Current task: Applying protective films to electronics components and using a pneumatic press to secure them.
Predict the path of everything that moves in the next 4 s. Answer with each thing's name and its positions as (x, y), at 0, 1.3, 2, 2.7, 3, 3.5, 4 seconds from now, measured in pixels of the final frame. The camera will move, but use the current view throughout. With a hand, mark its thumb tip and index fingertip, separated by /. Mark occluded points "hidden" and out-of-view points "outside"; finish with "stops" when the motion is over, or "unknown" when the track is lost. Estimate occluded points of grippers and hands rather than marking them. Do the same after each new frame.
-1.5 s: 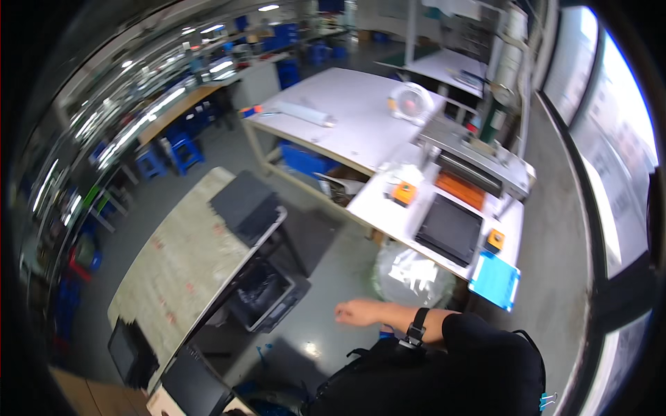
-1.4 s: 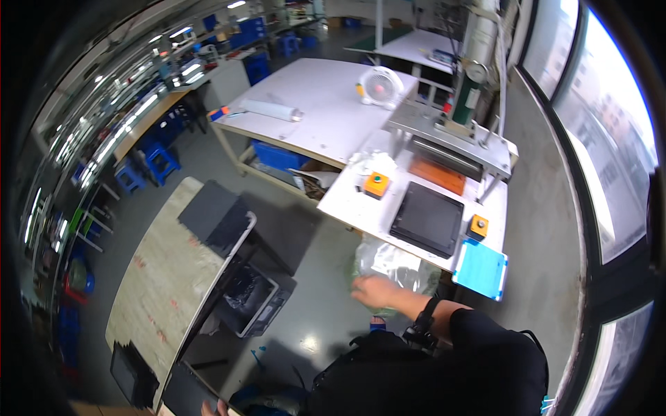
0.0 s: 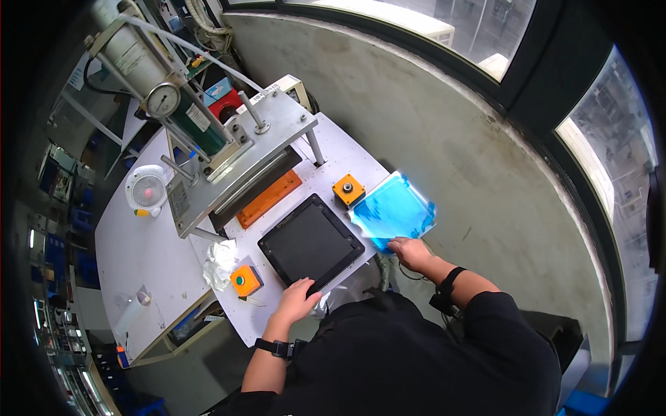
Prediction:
blue adhesive film sheet: (393, 212) hidden (264, 299) (306, 232) (307, 239) stops
clear plastic backing sheet: hidden hidden (239, 283) (207, 329) (313, 316) (337, 310) hidden
left hand: (321, 296)/(314, 281) (284, 281)/(291, 282) (247, 297)/(254, 304) (231, 332)/(232, 328) (289, 316)/(287, 313) (327, 312)/(330, 302) (330, 293)/(321, 289)
right hand: (397, 253)/(389, 245) (309, 280)/(285, 268) (273, 261)/(281, 267) (346, 215)/(350, 219) (349, 225)/(353, 229) (342, 222)/(346, 229) (356, 225)/(361, 232)

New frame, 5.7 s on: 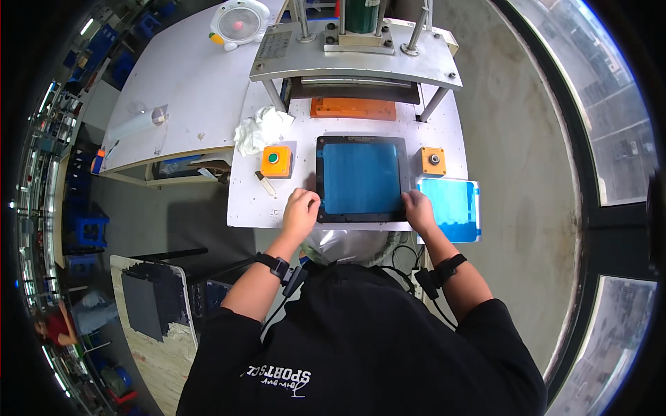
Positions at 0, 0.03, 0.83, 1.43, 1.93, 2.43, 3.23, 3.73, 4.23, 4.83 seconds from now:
blue adhesive film sheet: (361, 178) (362, 178) (358, 177) (353, 176) (370, 165) stops
dark gray flat panel: (144, 304) (144, 304) (144, 304) (144, 304) (144, 304) (149, 300) (133, 281) (189, 249) (317, 259) (321, 202)
left hand: (318, 203)/(317, 200) (320, 203)/(319, 200) (320, 201)/(317, 200) (318, 209)/(314, 202) (192, 309)/(182, 310) (157, 320)/(152, 329) (137, 319)/(128, 319) (151, 299)/(157, 279) (275, 281)/(279, 274) (286, 229)/(281, 227)
right hand: (404, 194)/(408, 200) (404, 195)/(408, 201) (397, 200)/(406, 198) (401, 215)/(399, 200) (392, 209)/(393, 208) (172, 265)/(164, 246) (144, 258)/(142, 251) (218, 228)/(212, 225) (361, 226)/(350, 232) (375, 204)/(374, 196)

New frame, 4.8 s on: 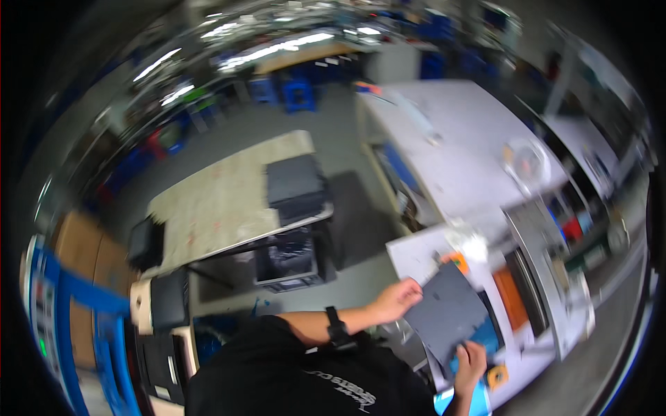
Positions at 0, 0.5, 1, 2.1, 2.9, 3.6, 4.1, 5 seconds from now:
dark gray flat panel: (447, 312) (451, 332) (464, 330) (466, 333) (477, 331) (504, 352) (511, 392) (507, 294)
left hand: (418, 297)/(417, 292) (427, 308)/(427, 305) (441, 310)/(441, 306) (446, 323)/(447, 318) (466, 315)/(464, 312) (460, 313)/(453, 315) (499, 309)/(498, 309) (339, 294)/(336, 297)
right hand: (460, 350)/(465, 346) (447, 367)/(453, 366) (460, 363)/(466, 361) (455, 326)/(473, 315) (494, 323)/(505, 308) (516, 373)/(515, 367) outside/(504, 411) (492, 303)/(505, 290)

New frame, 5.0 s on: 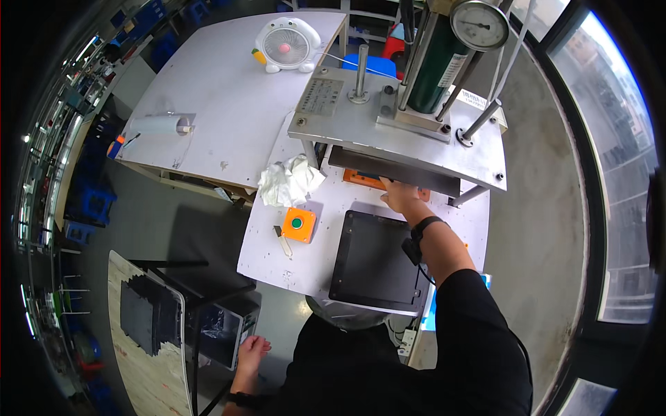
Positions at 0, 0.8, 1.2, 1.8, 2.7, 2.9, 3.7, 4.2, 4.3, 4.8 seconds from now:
left hand: (261, 337)/(263, 340) (261, 336)/(263, 338) (307, 389)/(311, 393) outside outside outside outside outside outside outside
right hand: (381, 197)/(381, 173) (436, 238)/(455, 221) (375, 267)/(373, 253) outside/(270, 415) outside outside outside outside outside outside

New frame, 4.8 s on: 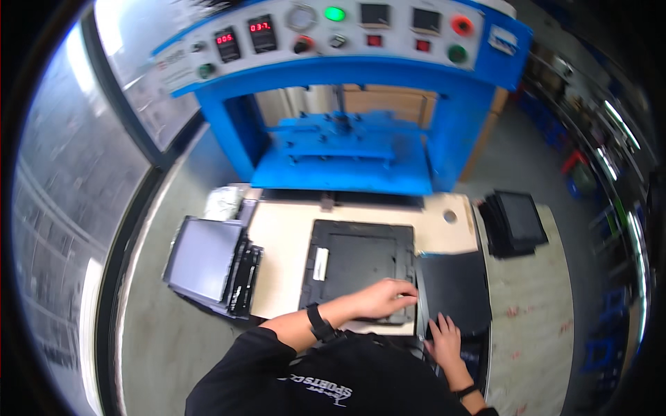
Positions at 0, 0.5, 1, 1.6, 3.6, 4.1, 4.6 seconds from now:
sliding window pane: hidden hidden hidden hidden hidden (45, 324) (40, 296)
right hand: (426, 343)/(432, 321) (428, 339)/(434, 317) (427, 340)/(432, 318) (420, 345)/(426, 322) outside unknown

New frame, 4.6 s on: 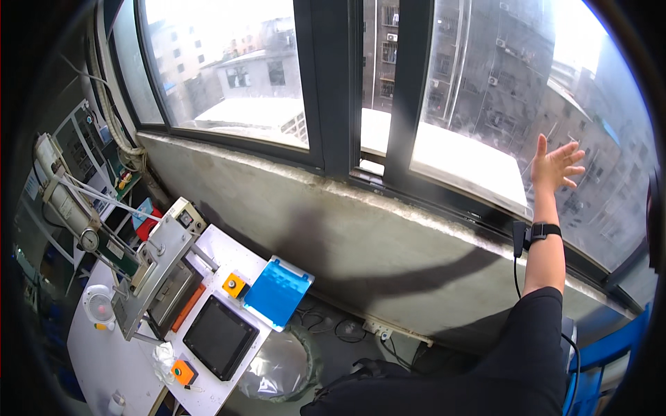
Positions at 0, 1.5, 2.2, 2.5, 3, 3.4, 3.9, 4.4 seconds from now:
sliding window pane: (536, 120) hidden (613, 124) (609, 120) (591, 110) (561, 102) (510, 84) (488, 128)
left hand: (297, 403)/(296, 404) (310, 397)/(311, 403) (311, 389)/(308, 391) (306, 385)/(303, 388) (299, 386)/(296, 388) (295, 408)/(293, 411) (297, 407)/(297, 412) (303, 413)/outside

